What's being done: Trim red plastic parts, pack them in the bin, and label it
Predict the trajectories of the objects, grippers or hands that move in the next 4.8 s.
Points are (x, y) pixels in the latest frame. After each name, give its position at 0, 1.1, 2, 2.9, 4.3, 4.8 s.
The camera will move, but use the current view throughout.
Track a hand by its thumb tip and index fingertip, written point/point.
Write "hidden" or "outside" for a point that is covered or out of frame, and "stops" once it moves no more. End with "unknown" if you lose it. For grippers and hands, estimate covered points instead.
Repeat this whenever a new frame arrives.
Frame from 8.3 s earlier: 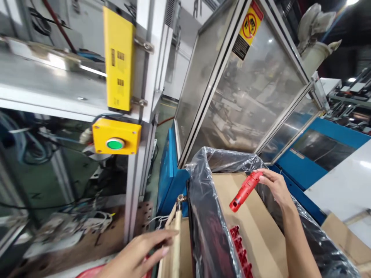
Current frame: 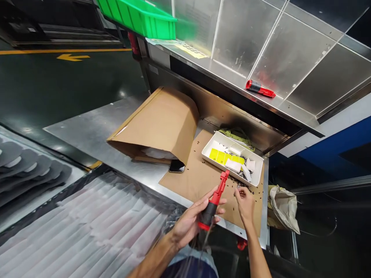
red plastic part with black grip: (214, 201) (245, 220) (248, 227) stops
metal nail clipper: (240, 188) (252, 253) (252, 259) (255, 262) (258, 261) (260, 262)
left hand: (211, 200)/(218, 186) (243, 209)/(243, 202) (247, 218)/(250, 209) (253, 223)/(254, 207) (253, 222)/(256, 210) (249, 217)/(254, 211)
right hand: (237, 188)/(236, 190) (250, 266)/(260, 265) (256, 271)/outside (253, 273)/outside (252, 272)/(260, 275) (256, 275)/outside

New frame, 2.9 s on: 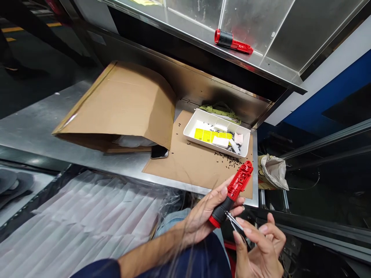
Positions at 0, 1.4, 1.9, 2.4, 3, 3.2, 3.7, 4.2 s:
red plastic part with black grip: (231, 194) (231, 194) (231, 194) (230, 192) (183, 180) (180, 180) (197, 177) (243, 256)
metal nail clipper: (234, 222) (236, 221) (238, 221) (267, 226) (217, 158) stops
white sponge block: (234, 146) (234, 146) (234, 146) (234, 146) (234, 146) (234, 146) (248, 150) (254, 241)
left hand: (230, 188)/(235, 175) (230, 188)/(237, 177) (227, 184)/(237, 179) (227, 183)/(237, 181) (184, 181)/(186, 177) (178, 180)/(177, 175) (195, 178)/(201, 181) (242, 228)/(254, 254)
right hand: (234, 230)/(240, 235) (234, 230)/(240, 231) (237, 231)/(244, 233) (268, 237)/(280, 242) (223, 158)/(224, 156) (235, 137)/(236, 144) (255, 146)/(239, 147) (264, 249)/(259, 224)

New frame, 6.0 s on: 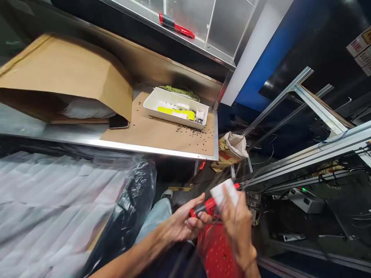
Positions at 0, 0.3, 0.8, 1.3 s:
white sponge block: (224, 194) (236, 190) (242, 193) (240, 185)
left hand: (210, 199)/(203, 215) (213, 192)/(221, 204) unknown
right hand: (225, 203)/(223, 186) (237, 195)/(237, 180) (239, 199)/(236, 183) (238, 198)/(236, 183)

